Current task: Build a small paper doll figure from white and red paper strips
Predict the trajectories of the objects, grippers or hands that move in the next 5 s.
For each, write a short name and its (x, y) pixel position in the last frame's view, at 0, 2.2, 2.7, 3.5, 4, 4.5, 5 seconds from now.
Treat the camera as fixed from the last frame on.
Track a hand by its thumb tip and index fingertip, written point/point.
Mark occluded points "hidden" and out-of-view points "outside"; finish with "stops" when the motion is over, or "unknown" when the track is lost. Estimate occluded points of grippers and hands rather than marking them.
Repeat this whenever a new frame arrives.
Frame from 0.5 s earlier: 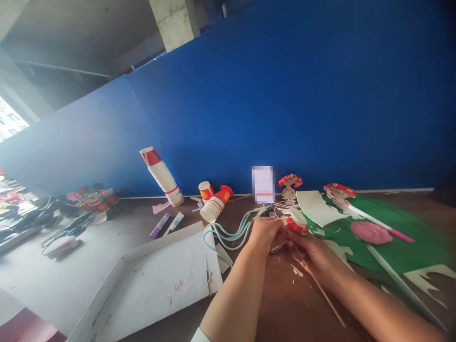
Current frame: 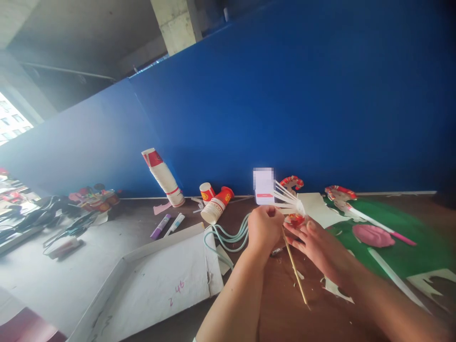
fringed paper doll with red headdress: (292, 207) (312, 219) stops
thin wooden stick: (294, 268) (326, 288) (323, 288) (320, 287) (317, 291) (314, 289) (313, 287)
left hand: (278, 215)/(282, 223) (300, 224)/(294, 227) (299, 224)/(292, 229) (296, 224)/(289, 229) (289, 230)/(287, 233) (289, 228)/(288, 229) (291, 227)/(290, 227)

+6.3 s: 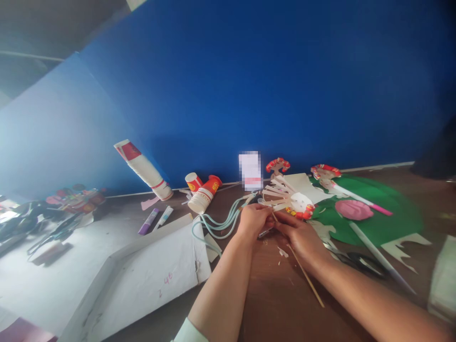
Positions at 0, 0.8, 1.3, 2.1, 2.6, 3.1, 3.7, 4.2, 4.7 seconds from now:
thin wooden stick: (299, 261) (298, 262) (296, 264) (303, 266) (304, 266) (304, 268) stops
right hand: (272, 221)/(268, 213) (271, 223)/(266, 214) (272, 220)/(268, 217) (277, 212)/(278, 219) (277, 213)/(277, 218) (276, 214)/(277, 215) (277, 214)/(276, 216) (276, 215)/(273, 216) (272, 217)/(271, 214)

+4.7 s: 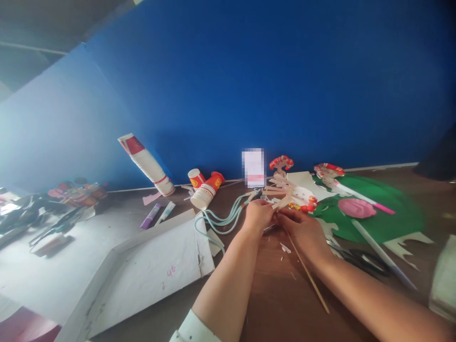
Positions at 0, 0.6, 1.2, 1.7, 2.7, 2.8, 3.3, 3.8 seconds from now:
fringed paper doll with red headdress: (294, 198) (298, 198) (294, 198) (291, 198) (284, 199) (284, 199) (285, 200) (281, 199)
thin wooden stick: (304, 266) (310, 262) (305, 263) (291, 258) (288, 258) (287, 258) (288, 261) (288, 262)
right hand: (276, 214)/(274, 211) (282, 207)/(280, 210) (278, 211)/(278, 209) (271, 223)/(269, 217) (269, 223)/(272, 216) (270, 223)/(272, 216) (272, 222)/(274, 214) (273, 220)/(277, 215)

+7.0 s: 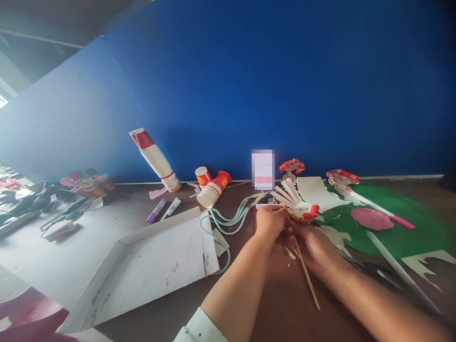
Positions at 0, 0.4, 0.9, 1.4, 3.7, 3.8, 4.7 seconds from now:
thin wooden stick: (304, 267) (299, 260) (299, 263) (300, 265) (312, 272) (316, 271) (316, 270)
right hand: (285, 220)/(285, 216) (288, 216)/(291, 210) (294, 212)/(300, 208) (295, 213)/(298, 206) (290, 212)/(293, 209) (290, 212)/(292, 209) (282, 220)/(286, 210)

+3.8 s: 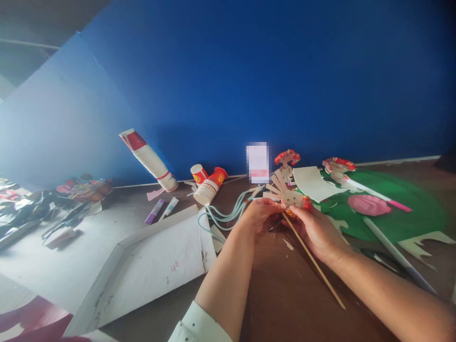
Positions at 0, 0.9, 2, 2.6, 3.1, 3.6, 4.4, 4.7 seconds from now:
thin wooden stick: (313, 260) (313, 259) (311, 261) (313, 259) (310, 257) (309, 256) (308, 251) (303, 256)
left hand: (290, 205)/(275, 207) (287, 201)/(280, 204) (285, 204)/(280, 203) (287, 204)/(281, 202) (284, 202)/(279, 200) (285, 204)/(280, 201) (268, 200)/(266, 201) (271, 201)/(270, 203)
right hand: (287, 203)/(288, 200) (278, 212)/(283, 202) (276, 213)/(282, 204) (279, 212)/(282, 205) (277, 215)/(279, 205) (279, 215)/(282, 206) (282, 215)/(283, 208) (278, 220)/(276, 212)

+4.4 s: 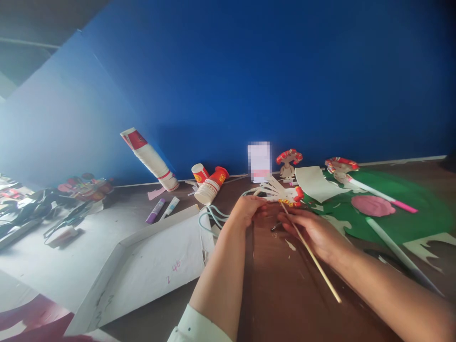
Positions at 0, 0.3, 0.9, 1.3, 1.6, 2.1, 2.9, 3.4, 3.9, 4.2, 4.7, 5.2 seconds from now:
fringed paper doll with red headdress: (285, 194) (286, 194) (295, 197) (296, 197) (295, 197) (297, 198) (300, 198) (302, 193) (302, 190) (304, 190) (303, 192) (301, 192)
left hand: (270, 200)/(268, 201) (272, 201)/(271, 203) (276, 202)/(276, 204) (276, 206)/(278, 205) (275, 204)/(278, 206) (278, 203)/(278, 206) (281, 202)/(277, 206) (280, 203)/(278, 207) (282, 203)/(280, 206) (283, 202)/(281, 204) (281, 203)/(282, 203) (285, 202)/(279, 204)
right hand: (284, 215)/(285, 208) (280, 220)/(277, 212) (281, 215)/(280, 205) (282, 216)/(279, 202) (281, 216)/(279, 203) (281, 215)/(280, 203) (280, 215)/(278, 203) (280, 216)/(276, 203) (284, 215)/(280, 203) stops

